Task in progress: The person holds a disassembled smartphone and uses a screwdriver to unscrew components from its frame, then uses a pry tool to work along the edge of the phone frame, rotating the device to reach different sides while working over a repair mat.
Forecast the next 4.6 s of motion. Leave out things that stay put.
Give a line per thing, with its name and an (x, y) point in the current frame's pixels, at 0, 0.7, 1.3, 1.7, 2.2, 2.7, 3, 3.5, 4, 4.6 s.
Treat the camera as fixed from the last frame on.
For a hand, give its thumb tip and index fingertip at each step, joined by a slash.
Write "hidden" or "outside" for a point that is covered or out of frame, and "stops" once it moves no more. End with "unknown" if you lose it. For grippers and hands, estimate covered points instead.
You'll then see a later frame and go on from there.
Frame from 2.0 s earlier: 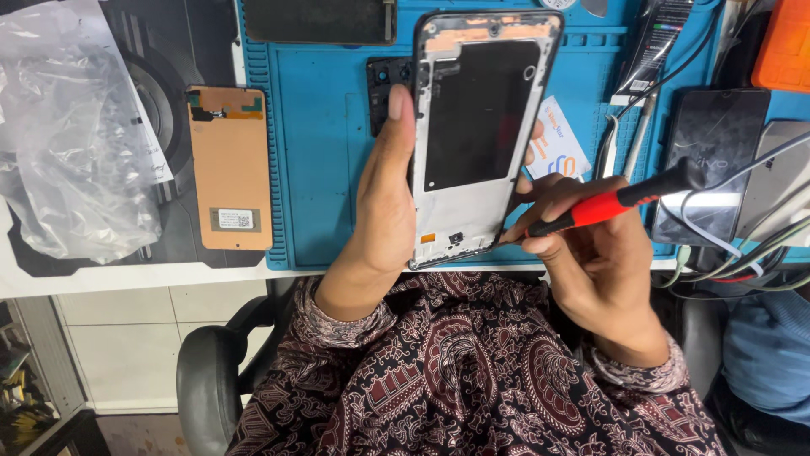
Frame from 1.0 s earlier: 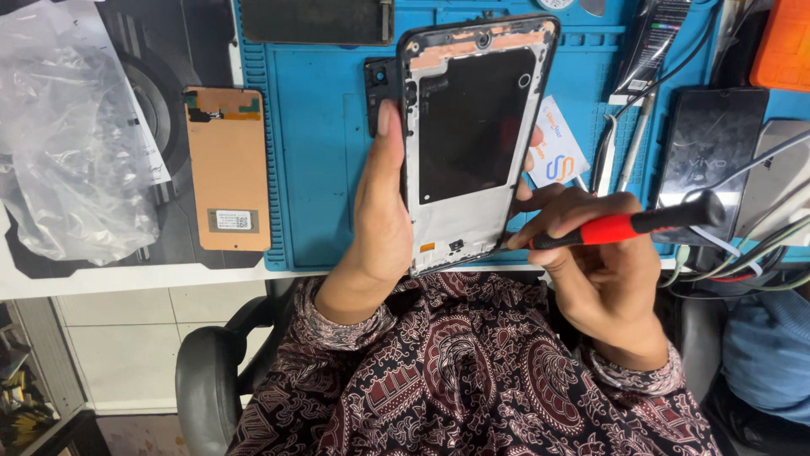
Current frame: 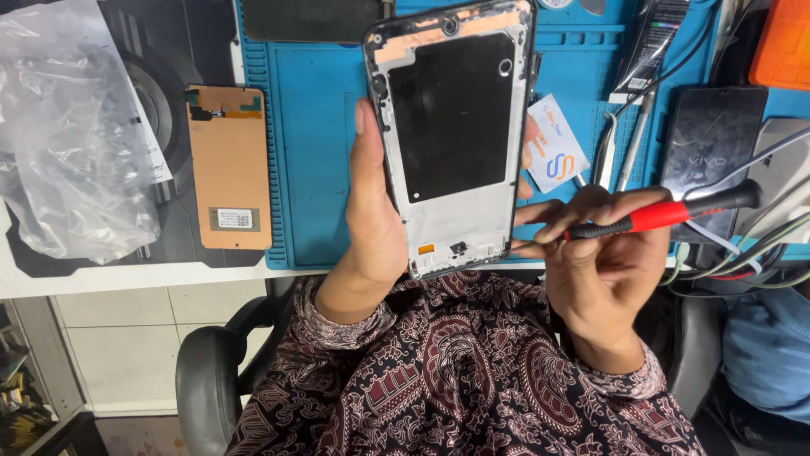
disassembled smartphone frame: (453, 142) (473, 144) (480, 149) (475, 152) (472, 157) (476, 161) (480, 162) (475, 160) (479, 166) (441, 151)
red and black screwdriver: (652, 218) (640, 222) (627, 218) (621, 224) (635, 230) (657, 238) (649, 246) (646, 243) (630, 235) (684, 279)
left hand: (355, 112)/(490, 109) (380, 96)/(515, 109) (388, 103)/(515, 119) (382, 105)/(507, 125) (374, 118)/(503, 135) (383, 123)/(518, 125) (384, 126)/(515, 122) (381, 124)/(512, 128) (384, 131)/(497, 92) (336, 135)/(480, 136)
right hand: (575, 233)/(599, 215) (557, 243)/(587, 222) (549, 243)/(578, 224) (545, 244)/(573, 226) (559, 250)/(586, 233) (577, 251)/(608, 235) (568, 257)/(600, 237) (561, 254)/(592, 239) (554, 254)/(582, 241) (591, 278)/(625, 263)

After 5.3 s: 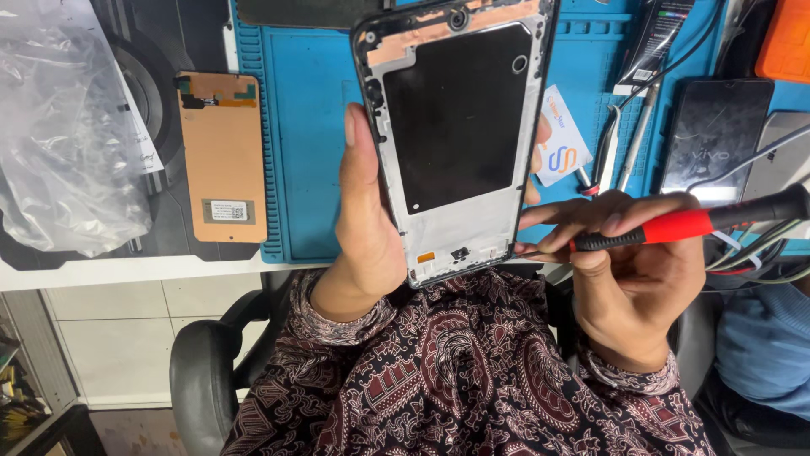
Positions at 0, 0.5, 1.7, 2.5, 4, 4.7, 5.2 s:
disassembled smartphone frame: (456, 142) (462, 143) (471, 145) (470, 138) (484, 147) (462, 139) (461, 132)
red and black screwdriver: (673, 227) (670, 234) (635, 260) (657, 239) (630, 255) (600, 258) (605, 252)
left hand: (340, 111)/(495, 124) (352, 112)/(500, 118) (367, 113)/(505, 115) (364, 109)/(498, 121) (375, 120)/(513, 121) (356, 115)/(491, 122) (358, 112)/(489, 117)
right hand: (584, 247)/(614, 230) (581, 244)/(611, 230) (555, 257)/(587, 246) (574, 244)/(605, 230) (549, 258)/(580, 248) (524, 259)/(556, 242) (525, 255)/(556, 239)

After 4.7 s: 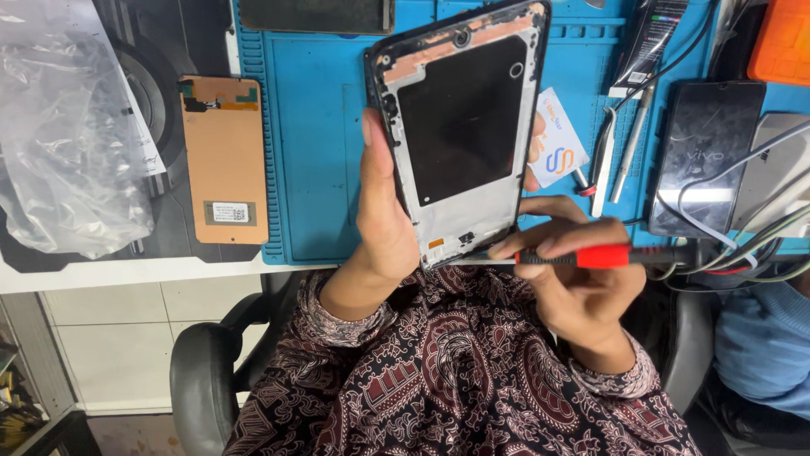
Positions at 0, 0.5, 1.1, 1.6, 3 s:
disassembled smartphone frame: (461, 139) (459, 133) (472, 126) (482, 124) (323, 142)
red and black screwdriver: (599, 256) (604, 250) (615, 245) (638, 250) outside
left hand: (355, 117)/(489, 122) (357, 113)/(486, 118) (380, 106)/(514, 106) (382, 97)/(513, 105) (230, 140)/(299, 57)
right hand: (523, 257)/(555, 241) (524, 254)/(555, 238) (529, 250)/(562, 235) (551, 249)/(586, 235) outside

